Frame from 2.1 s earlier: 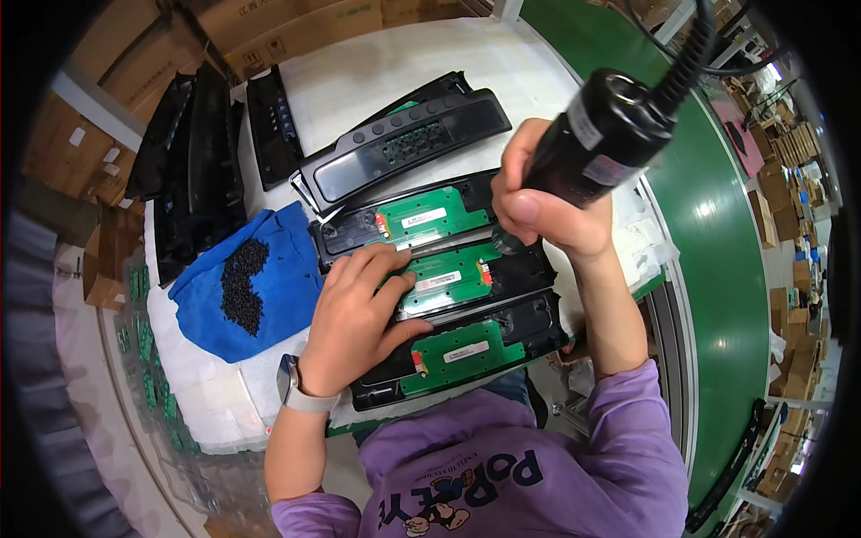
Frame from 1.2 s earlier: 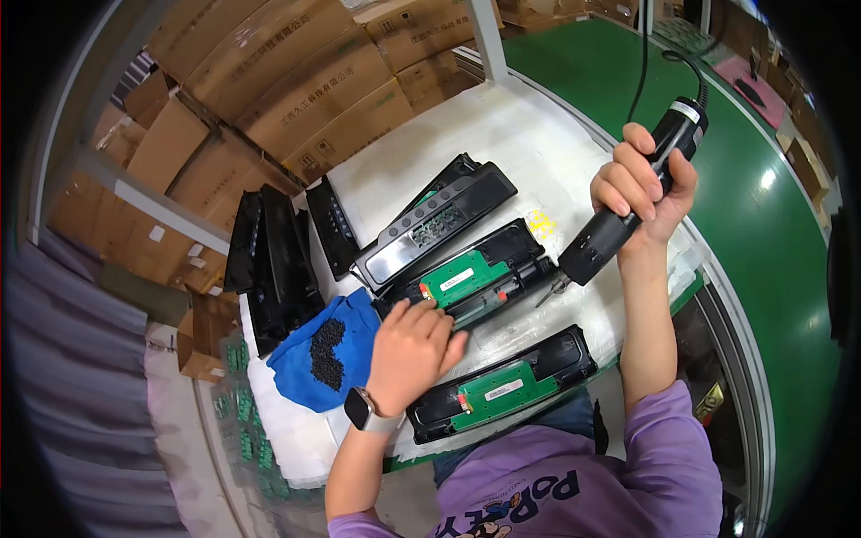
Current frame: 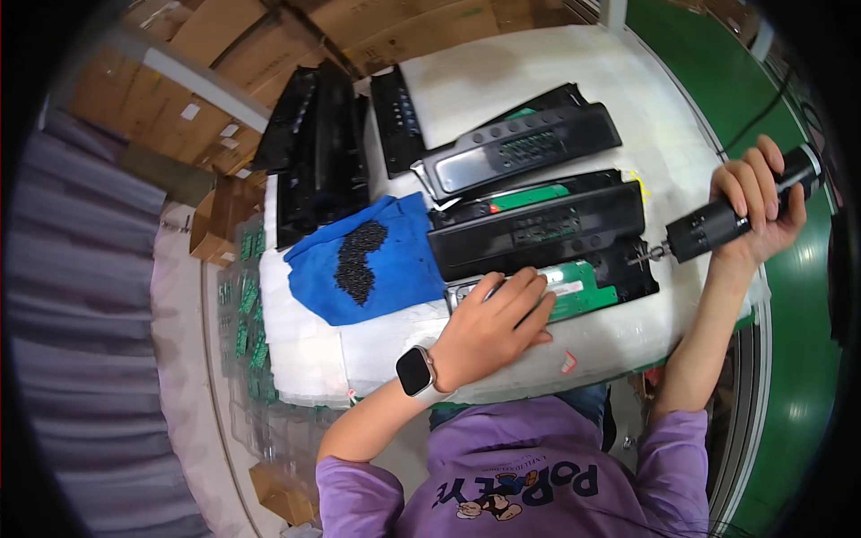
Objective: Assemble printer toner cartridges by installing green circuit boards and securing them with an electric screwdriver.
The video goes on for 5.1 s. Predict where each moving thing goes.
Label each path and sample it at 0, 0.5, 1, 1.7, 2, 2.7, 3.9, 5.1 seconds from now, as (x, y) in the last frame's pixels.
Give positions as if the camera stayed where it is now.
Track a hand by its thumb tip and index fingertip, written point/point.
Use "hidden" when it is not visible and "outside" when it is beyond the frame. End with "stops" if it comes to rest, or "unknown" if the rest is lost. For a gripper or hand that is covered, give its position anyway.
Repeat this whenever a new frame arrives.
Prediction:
black electric screwdriver: (740, 211) (727, 201) (711, 194) (655, 254) (646, 244) (596, 199) (641, 207) (616, 191)
black panel with green circuit board: (558, 289) (535, 306) stops
pinch of small black screws: hidden (368, 238) (379, 232) (504, 281) (508, 290) hidden (512, 300) hidden
left hand: (543, 330)/(554, 297) (373, 244)/(363, 239) (376, 232)/(387, 232) (494, 281)/(507, 275) (501, 290)/(511, 284) (470, 260)/(489, 257) (508, 306)/(511, 301) (474, 261)/(491, 273)
right hand: (806, 203)/(783, 170) (778, 180)/(754, 156) (758, 171)/(727, 145) (742, 318)/(702, 209) (711, 279)/(662, 198) (512, 244)/(529, 210) (680, 187)/(633, 159) (532, 247)/(558, 218)

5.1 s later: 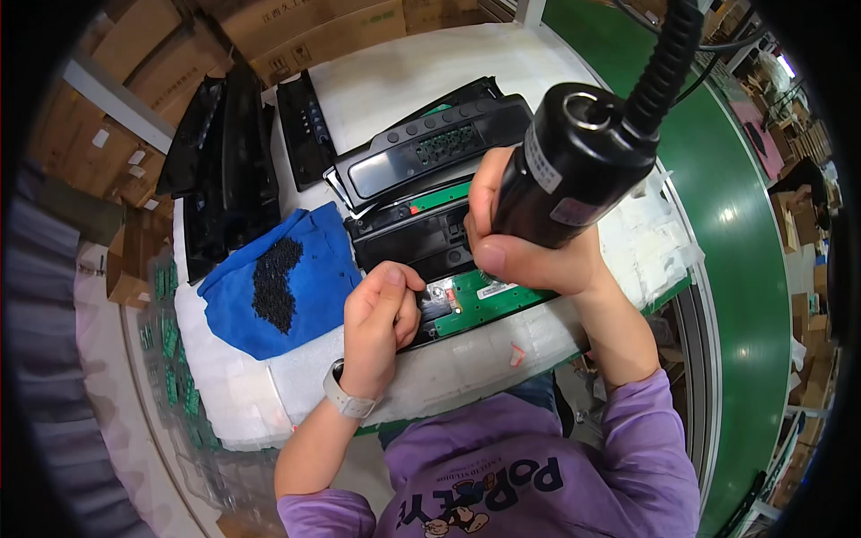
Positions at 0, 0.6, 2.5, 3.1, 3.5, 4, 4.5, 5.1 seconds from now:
black electric screwdriver: (558, 178) (615, 203) (600, 215) (593, 221) (548, 267) (478, 349) (635, 221) (642, 229)
left hand: (399, 270)/(419, 281) (434, 292)/(435, 303) (434, 293)/(435, 294) (440, 308)/(443, 305) (399, 273)/(418, 266) (373, 268)/(395, 272) (403, 269)/(408, 273) (423, 296)/(431, 305)
right hand: (473, 246)/(496, 213) (696, 188)/(624, 155) (670, 181)/(611, 157) (659, 191)/(601, 166) (472, 339)/(466, 269) (413, 404)/(393, 351) (630, 227)/(578, 198) (647, 232)/(592, 195)

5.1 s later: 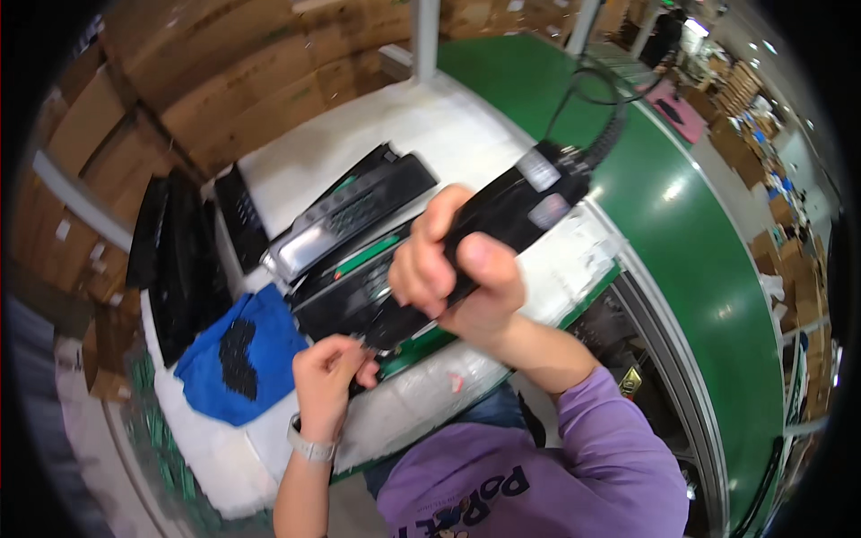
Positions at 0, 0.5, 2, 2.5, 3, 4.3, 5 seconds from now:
black electric screwdriver: (482, 242) (486, 283) (477, 281) (476, 282) (499, 232) (486, 235) (474, 250)
left hand: (358, 348)/(366, 354) (338, 334)/(349, 324) (377, 347)/(375, 348) (381, 358)/(380, 360) (238, 362)/(215, 362) (352, 318)/(365, 320) (351, 330)/(367, 328)
right hand: (480, 244)/(435, 229) (449, 340)/(432, 305) (549, 246)/(505, 229) (556, 244)/(486, 225) (460, 282)/(450, 257) (456, 277)/(442, 247) (552, 213)/(477, 187)

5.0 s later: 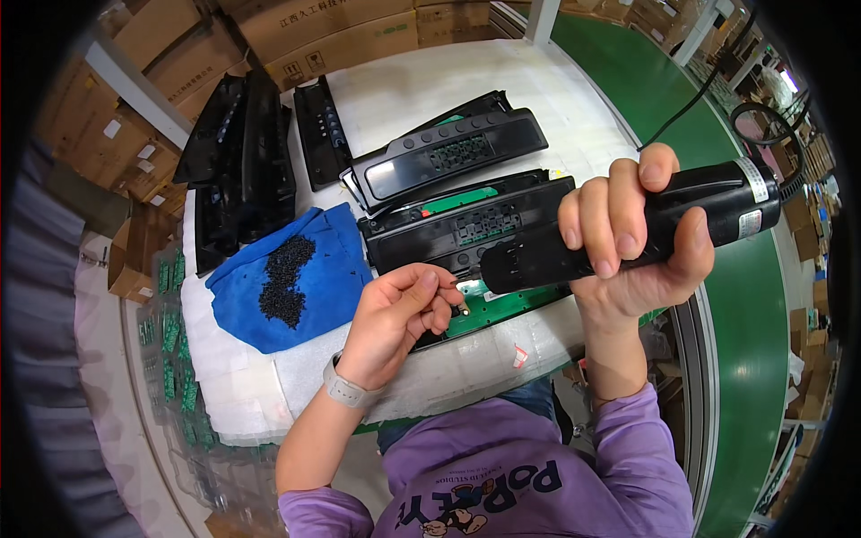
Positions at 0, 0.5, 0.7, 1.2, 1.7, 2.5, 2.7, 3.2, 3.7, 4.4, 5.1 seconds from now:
black electric screwdriver: (632, 229) (636, 232) (631, 233) (624, 246) (636, 178) (598, 186) (650, 198) (627, 216) (674, 262) (649, 301) (637, 255)
left hand: (435, 275)/(452, 277) (445, 290)/(457, 281) (444, 292)/(456, 285) (446, 297)/(454, 283) (442, 288)/(450, 286) (453, 295)/(460, 287) (449, 289)/(453, 279) (460, 308)/(459, 296) (432, 277)/(450, 269) (442, 280)/(453, 288) (459, 312)/(457, 308)
right hand: (713, 220)/(656, 167) (712, 226)/(658, 172) (706, 231)/(649, 179) (694, 247)/(644, 195) (597, 178)/(581, 165) (531, 215)/(540, 197) (649, 192)/(609, 163) (667, 193)/(612, 170) (659, 289)/(631, 236) (567, 324)/(582, 295) (719, 254)/(666, 211)

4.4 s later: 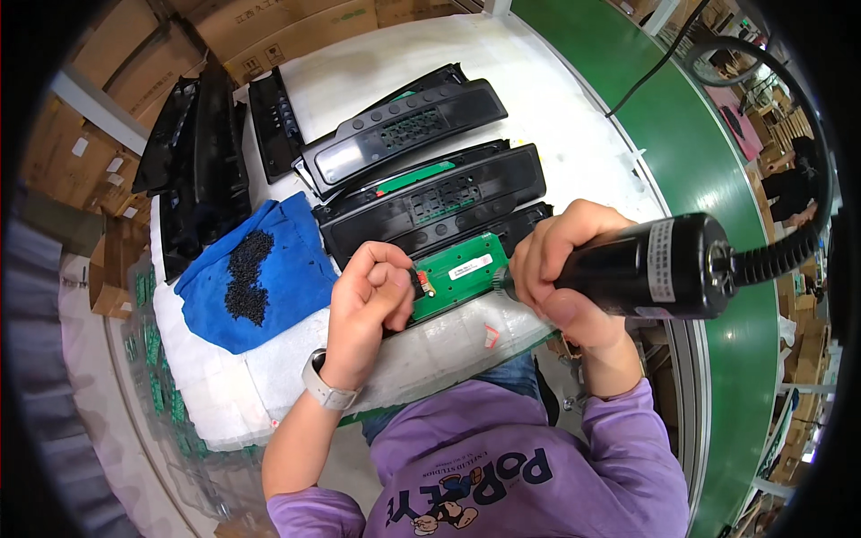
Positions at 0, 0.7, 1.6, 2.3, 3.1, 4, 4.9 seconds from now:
black electric screwdriver: (622, 269) (603, 219) (656, 194) (643, 205) (592, 149) hidden (598, 153)
black panel with green circuit board: (457, 273) (457, 273) (462, 270) (459, 268) (432, 197) (434, 232) (427, 294)
black panel with green circuit board: (433, 204) (433, 204) (433, 204) (433, 204) (433, 204) (433, 204) (377, 283)
pair of black button panels: (405, 130) (405, 130) (405, 130) (405, 130) (405, 130) (440, 155) (464, 244)
left hand: (398, 262)/(412, 269) (421, 294)/(418, 291) (445, 321)/(445, 277) (447, 316)/(446, 278) (423, 246)/(419, 236) (417, 268)/(423, 243) (493, 328)/(492, 304)
right hand: (530, 300)/(545, 267) (699, 212)/(631, 167) (630, 206)/(604, 171) (587, 236)/(580, 207) (597, 136)/(612, 113) (469, 173)/(450, 143) (500, 258)/(446, 206)

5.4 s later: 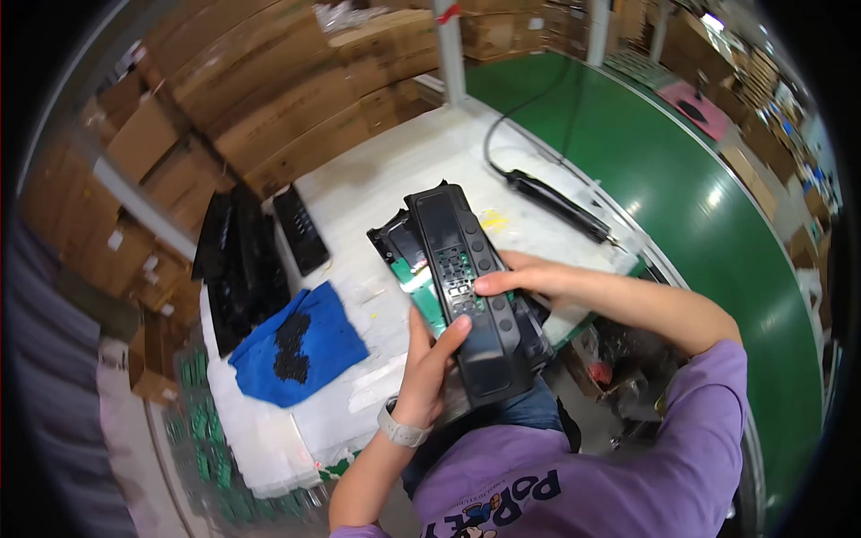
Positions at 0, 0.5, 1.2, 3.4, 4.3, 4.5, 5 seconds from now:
black panel with green circuit board: (424, 286) (747, 201) (717, 192) (701, 199) stops
pair of black button panels: (468, 289) (727, 231) (716, 239) (730, 266) stops
empty black plastic panel: hidden hidden hidden (221, 239) (431, 306) (426, 299) (457, 355)
empty black plastic panel: hidden hidden hidden hidden (528, 251) (531, 233) (450, 295)
left hand: (468, 323)/(447, 292) (693, 197)/(682, 194) outside/(751, 451) (218, 262)/(218, 261) (391, 302)/(382, 294) (387, 300)/(376, 296) (398, 275)/(387, 241)
right hand: (481, 285)/(461, 279) (707, 215)/(686, 208) (730, 224)/(742, 218) (461, 223)/(442, 215) (487, 316)/(446, 270) (484, 305)/(444, 259) (500, 368)/(464, 330)

